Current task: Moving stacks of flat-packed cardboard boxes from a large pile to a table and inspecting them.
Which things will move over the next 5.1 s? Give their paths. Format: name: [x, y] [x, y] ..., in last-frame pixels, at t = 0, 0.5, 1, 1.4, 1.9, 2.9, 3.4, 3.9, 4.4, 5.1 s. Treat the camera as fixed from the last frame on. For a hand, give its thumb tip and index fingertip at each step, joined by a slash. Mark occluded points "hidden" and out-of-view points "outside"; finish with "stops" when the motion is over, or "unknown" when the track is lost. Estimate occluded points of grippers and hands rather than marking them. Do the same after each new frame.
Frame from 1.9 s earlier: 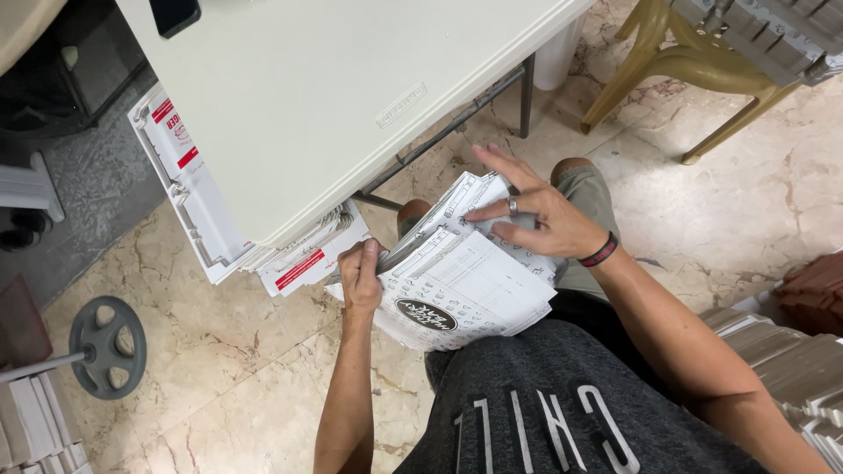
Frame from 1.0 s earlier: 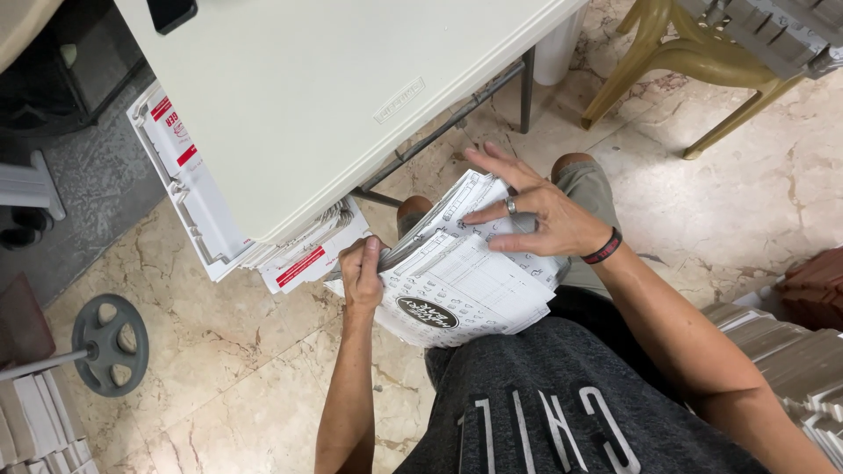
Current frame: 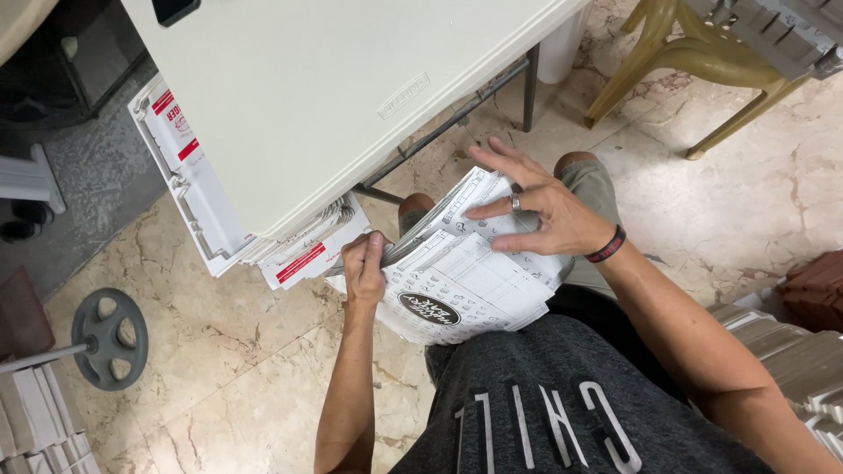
right hand: [490, 243]/[473, 220] [489, 242]/[471, 211] [483, 252]/[473, 225] [480, 240]/[467, 232] [482, 260]/[475, 235] [478, 262]/[469, 237] [471, 250]/[461, 246] [473, 266]/[463, 242] [469, 255]/[461, 250] [471, 268]/[461, 247]

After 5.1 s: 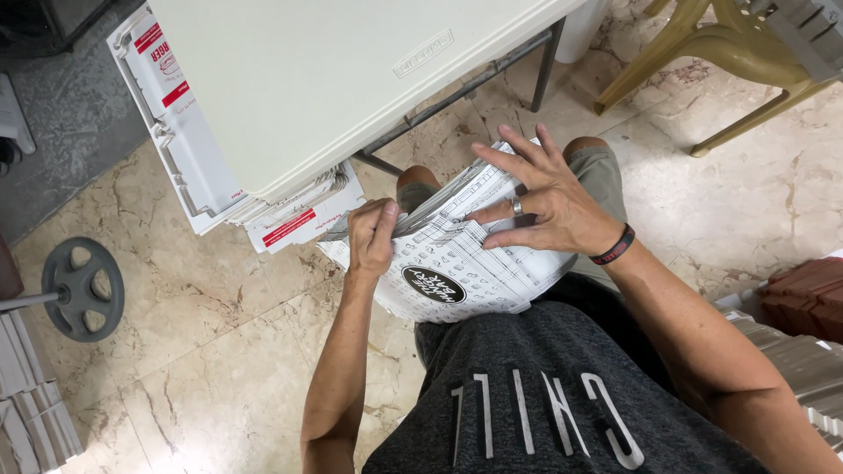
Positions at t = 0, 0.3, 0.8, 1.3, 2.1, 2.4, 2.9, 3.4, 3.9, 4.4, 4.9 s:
thick stack of white printed flat boxes: [456, 245] [456, 246] [454, 244] [454, 244] [453, 245] [454, 245] [453, 246] [456, 246] [450, 253] [480, 198] [474, 181]
left hand: [388, 205]/[401, 232] [389, 203]/[401, 230] [390, 206]/[401, 232] [389, 204]/[400, 231] [390, 205]/[400, 232] [390, 204]/[398, 233] [390, 206]/[398, 236] [392, 205]/[400, 234] [451, 151]/[442, 180] unknown
right hand: [482, 248]/[475, 225] [484, 244]/[474, 224] [481, 242]/[470, 227] [477, 247]/[468, 225] [468, 253]/[462, 230] [469, 253]/[461, 231] [472, 250]/[462, 231] [470, 246]/[456, 239] [523, 190]/[553, 147] [595, 167]/[596, 168] [597, 179]/[626, 138]

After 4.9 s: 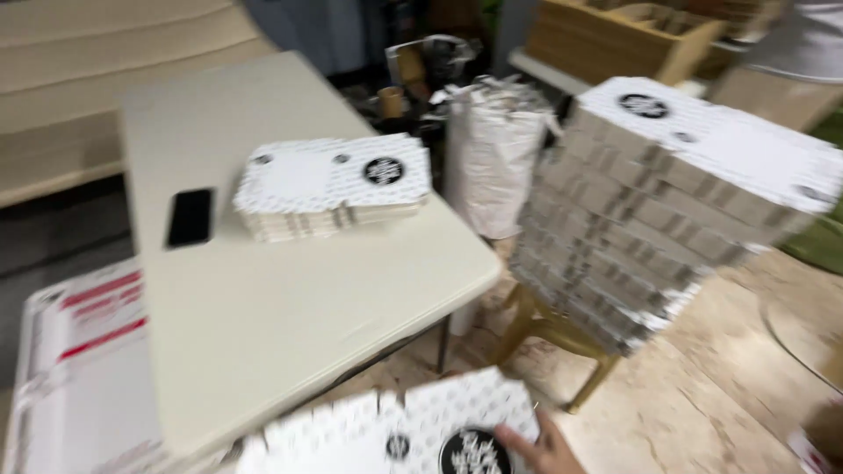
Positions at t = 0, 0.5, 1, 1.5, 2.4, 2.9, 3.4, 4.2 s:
thick stack of white printed flat boxes: [395, 437] [304, 312] [305, 320] stops
bundle of white printed flat boxes: [335, 174] [335, 174] [336, 169] [334, 167] [338, 164] [340, 163] [390, 195] [515, 473]
right hand: [496, 422]/[509, 391] [377, 258]/[422, 272] [399, 170]/[428, 173] [406, 164]/[432, 161] [393, 130]/[407, 138] [409, 142]/[416, 142] [492, 216]/[490, 211] [579, 394]/[593, 419]

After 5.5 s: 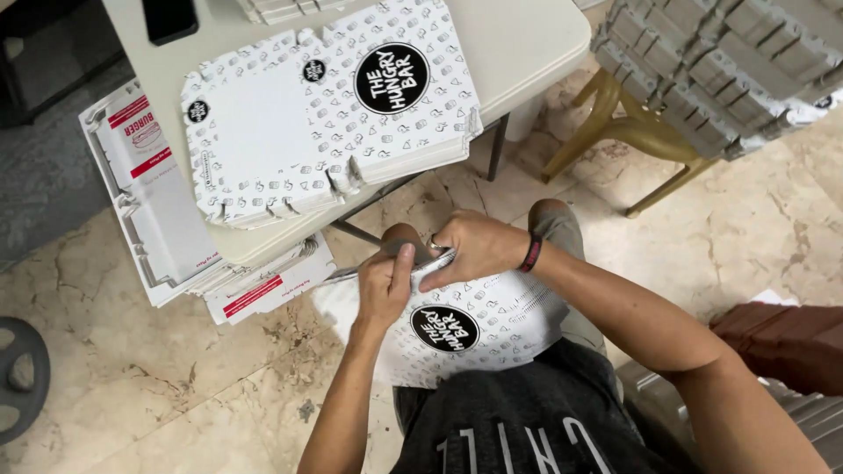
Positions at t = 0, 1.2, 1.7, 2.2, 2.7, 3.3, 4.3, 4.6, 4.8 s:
bundle of white printed flat boxes: [448, 313] [443, 315] [442, 317] [441, 315] [441, 315] [439, 312] [440, 295] [381, 277] [332, 96]
left hand: [409, 248]/[408, 285] [371, 269]/[380, 303] [374, 271]/[382, 305] [379, 270]/[386, 306] [380, 268]/[387, 303] [384, 266]/[390, 301] [324, 273]/[301, 278] [247, 327]/[214, 316] [159, 172]/[128, 136]
right hand: [420, 291]/[455, 274] [496, 274]/[475, 250] [497, 305]/[481, 286] [490, 310]/[470, 287] [487, 306]/[472, 283] [485, 283]/[470, 252] [517, 288]/[528, 262] [502, 229]/[507, 189] outside

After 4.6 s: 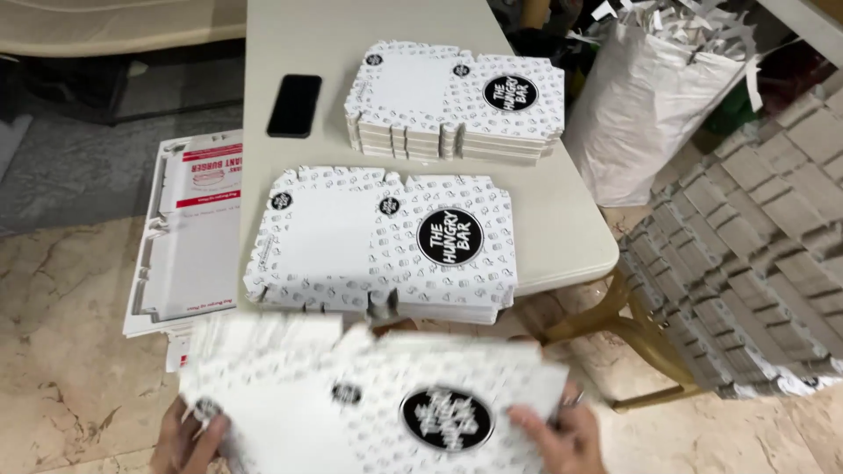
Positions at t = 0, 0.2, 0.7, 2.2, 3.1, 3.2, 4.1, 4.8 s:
thick stack of white printed flat boxes: [382, 244] [382, 244] [382, 244] [382, 244] [391, 252] [395, 253] [432, 366] [401, 209]
bundle of white printed flat boxes: [375, 408] [402, 244] [456, 96] stops
left hand: [224, 417]/[196, 390] [238, 260]/[226, 221] [330, 92]/[308, 63] [305, 114]/[286, 104] [299, 184]/[268, 192] [313, 193]/[276, 196] [238, 387]/[280, 378] [270, 277]/[263, 233]
right hand: [511, 411]/[524, 372] [574, 232]/[571, 204] [585, 115]/[602, 109] [574, 190]/[555, 185] [531, 245]/[544, 257] [510, 245]/[530, 253] [545, 392]/[527, 375] [526, 231]/[525, 187]

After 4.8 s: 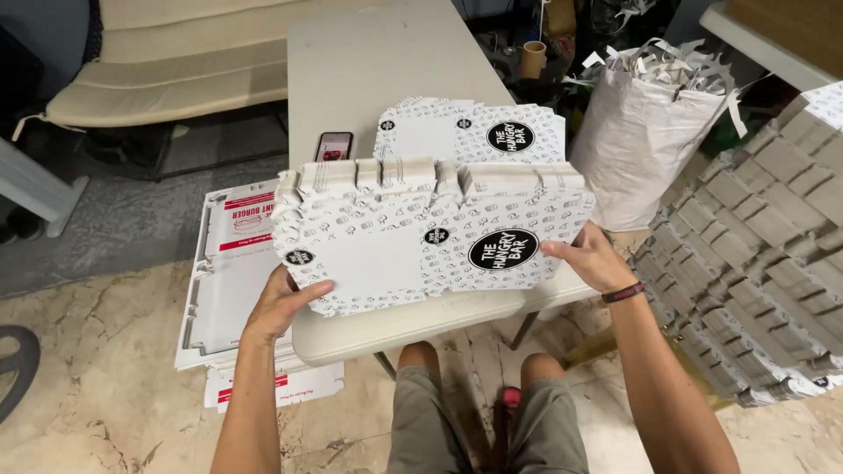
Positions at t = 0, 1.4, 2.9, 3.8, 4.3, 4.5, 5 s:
thick stack of white printed flat boxes: [432, 234] [428, 249] outside outside stops
left hand: [331, 292]/[322, 259] [335, 287]/[306, 255] outside outside [376, 287]/[378, 271] [353, 285]/[349, 266] [351, 281]/[351, 269]
right hand: [537, 246]/[534, 211] [547, 239]/[578, 254] outside outside [717, 432]/[697, 416] [649, 368]/[652, 347] [553, 229]/[567, 214]

